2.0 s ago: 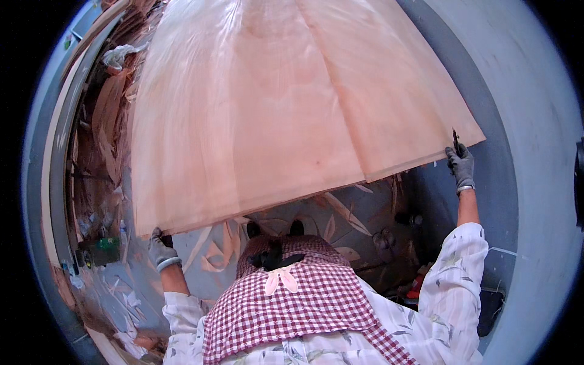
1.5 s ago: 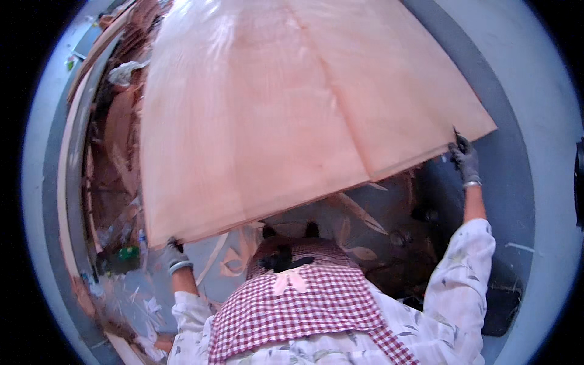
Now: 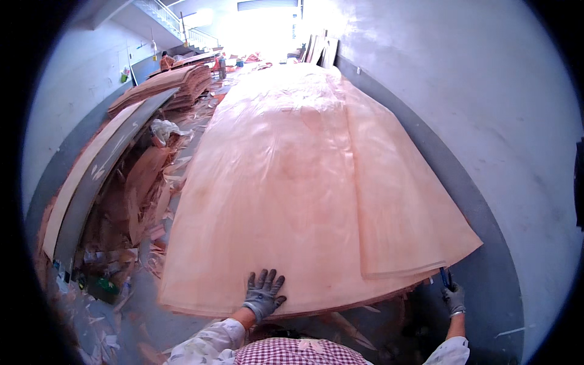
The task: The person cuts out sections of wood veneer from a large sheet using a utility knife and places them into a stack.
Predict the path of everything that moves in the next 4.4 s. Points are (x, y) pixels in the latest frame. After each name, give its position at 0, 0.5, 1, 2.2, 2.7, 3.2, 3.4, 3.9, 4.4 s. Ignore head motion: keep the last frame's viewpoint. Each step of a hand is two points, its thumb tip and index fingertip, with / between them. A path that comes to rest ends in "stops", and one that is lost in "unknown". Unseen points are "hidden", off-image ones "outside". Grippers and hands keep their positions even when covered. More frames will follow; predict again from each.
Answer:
long blue rod with black handle: (444, 276) (488, 260) (407, 194) (193, 218) (137, 248) (81, 256) (64, 261) (51, 274) hidden
small dark utility knife: hidden hidden hidden (197, 258) (143, 267) (83, 278) (73, 284) (56, 277) (55, 266)
large pinkish veneer sheet: (297, 164) (312, 163) (150, 136) stops
left hand: (284, 299)/(281, 279) (283, 299)/(280, 279) (280, 300)/(277, 280) (192, 319)/(197, 310) (145, 360)/(145, 356) (119, 361)/(119, 361) (104, 359)/(101, 359) unknown
right hand: (444, 289)/(446, 287) (494, 327)/(500, 317) (424, 329)/(428, 326) (196, 268)/(198, 272) (142, 276)/(142, 278) (86, 288)/(87, 288) (76, 293)/(77, 294) (60, 292)/(61, 293) unknown

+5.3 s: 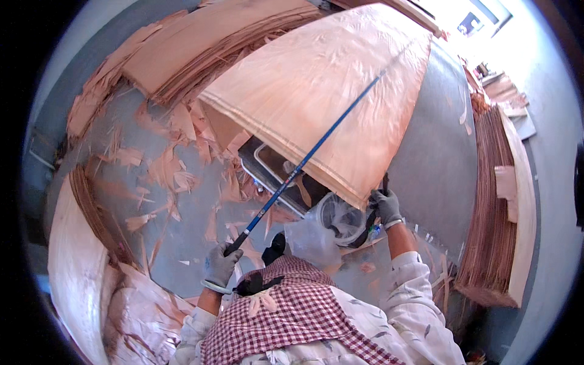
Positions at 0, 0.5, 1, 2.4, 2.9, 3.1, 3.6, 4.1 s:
long blue rod with black handle: (321, 141) (315, 112) (306, 92) (331, 70) (276, 161) (278, 160) (257, 76) (491, 186)
small dark utility knife: (385, 183) (382, 174) (388, 181) (334, 82) (257, 79) (347, 113) (310, 39) (495, 130)
large pale veneer sheet: (333, 91) (333, 91) (332, 84) (326, 37) (318, 40) (316, 38) (313, 24) (358, 14)
left hand: (238, 254)/(233, 254) (236, 197)/(235, 199) (224, 160)/(224, 165) (242, 170)/(242, 175) (265, 177)/(271, 174) (272, 173)/(277, 175) (241, 104)/(254, 111) (196, 108)/(215, 110)
right hand: (371, 190)/(373, 191) (375, 182)/(379, 183) (380, 186)/(387, 190) (322, 94)/(328, 91) (255, 86)/(255, 86) (323, 115)/(320, 116) (282, 44)/(279, 51) (480, 143)/(465, 134)

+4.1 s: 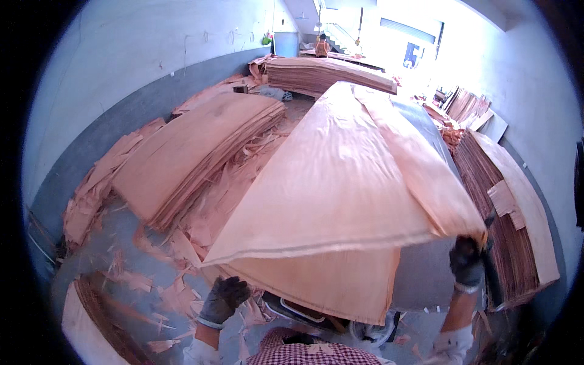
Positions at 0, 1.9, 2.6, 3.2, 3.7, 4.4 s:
long blue rod with black handle: (491, 274) hidden (430, 322) (479, 249) (482, 240) (478, 237)
small dark utility knife: (488, 224) hidden hidden (475, 324) (472, 320) (469, 302)
large pale veneer sheet: (351, 169) (346, 187) (355, 182) (406, 198) (431, 206) (443, 216)
left hand: (218, 279)/(236, 278) (212, 248)/(212, 248) (223, 255)/(222, 254) (276, 289)/(276, 291) (297, 286)/(299, 290) (360, 272)/(364, 278)
right hand: (476, 242)/(463, 240) (464, 309)/(471, 302) (417, 359)/(423, 357) (466, 330)/(468, 330) (465, 325)/(463, 327) (465, 308)/(460, 304)

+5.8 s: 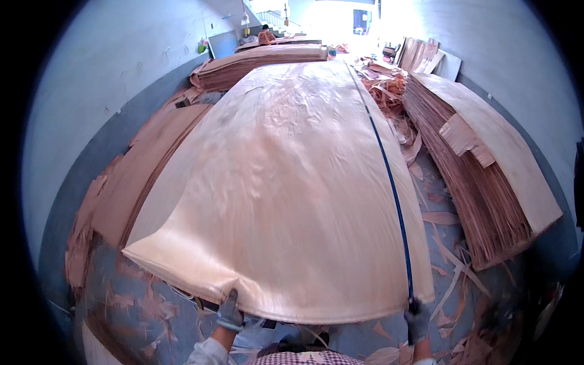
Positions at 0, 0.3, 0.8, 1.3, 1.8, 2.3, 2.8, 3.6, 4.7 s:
long blue rod with black handle: (392, 182) (370, 182) (356, 177) (296, 187) (209, 230) stops
small dark utility knife: hidden hidden hidden (344, 282) (276, 310) (283, 345) (271, 322) (251, 311) (250, 323)
large pale veneer sheet: (297, 173) (270, 173) (266, 169) (255, 226) stops
translucent plastic bag: hidden hidden hidden hidden (236, 324) (245, 324) (247, 325) (252, 330) (254, 326)
left hand: (232, 290)/(235, 284) (203, 299)/(207, 295) (244, 269)/(252, 269) (286, 301)/(299, 308) (210, 336)/(215, 332) (234, 322)/(233, 316) (235, 313)/(236, 309) (233, 314)/(236, 313) (229, 308)/(233, 306)
right hand: (407, 308)/(410, 302) (377, 336)/(385, 325) (388, 298)/(392, 287) (329, 289)/(332, 283) (268, 318)/(270, 321) (276, 352)/(277, 349) (261, 330)/(268, 320) (245, 321)/(246, 308) (245, 329)/(246, 326)

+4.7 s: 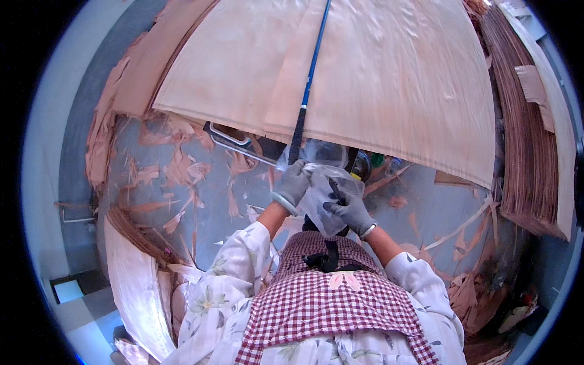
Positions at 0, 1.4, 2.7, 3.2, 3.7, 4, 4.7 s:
small dark utility knife: (337, 192) hidden hidden hidden (270, 153) (252, 152) hidden
translucent plastic bag: (327, 196) (300, 199) stops
white tape strip: (315, 171) (408, 176) (253, 177) (247, 146) (248, 147) (242, 147) hidden
left hand: (309, 170)/(312, 167) (264, 227)/(274, 223) (238, 170)/(241, 167) (242, 133)/(245, 121) (245, 133)/(246, 122) (252, 126)/(250, 115) (171, 191)/(171, 187)
right hand: (329, 201)/(329, 195) (538, 157)/(538, 154) (270, 162)/(265, 155) (267, 161)/(267, 152) (264, 161)/(268, 145) (248, 157)/(248, 150) (249, 158)/(248, 148)

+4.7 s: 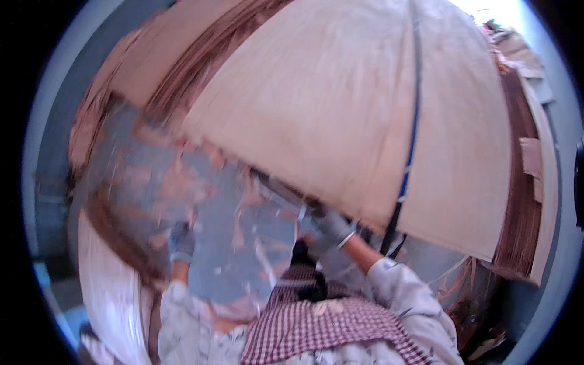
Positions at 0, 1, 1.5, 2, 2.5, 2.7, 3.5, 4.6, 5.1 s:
small dark utility knife: hidden hidden hidden (368, 300) (463, 319) (481, 301) (519, 246) (525, 181) (531, 157)
white tape strip: hidden (300, 204) (226, 230) (356, 297) (461, 323) (481, 302) (518, 237) (479, 144) (509, 132)
left hand: (191, 229)/(191, 222) (300, 179)/(298, 162) (183, 246)/(180, 243) (334, 310)/(334, 305) (463, 322)/(463, 318) (485, 299)/(483, 298) (518, 223)/(518, 225) (485, 110)/(483, 104) (512, 116)/(509, 111)
right hand: (310, 221)/(309, 208) (309, 219)/(310, 206) (308, 214)/(308, 205) (374, 312)/(365, 301) (461, 326)/(460, 316) (480, 309)/(480, 297) (519, 251)/(517, 244) (523, 182)/(523, 180) (530, 156)/(528, 154)

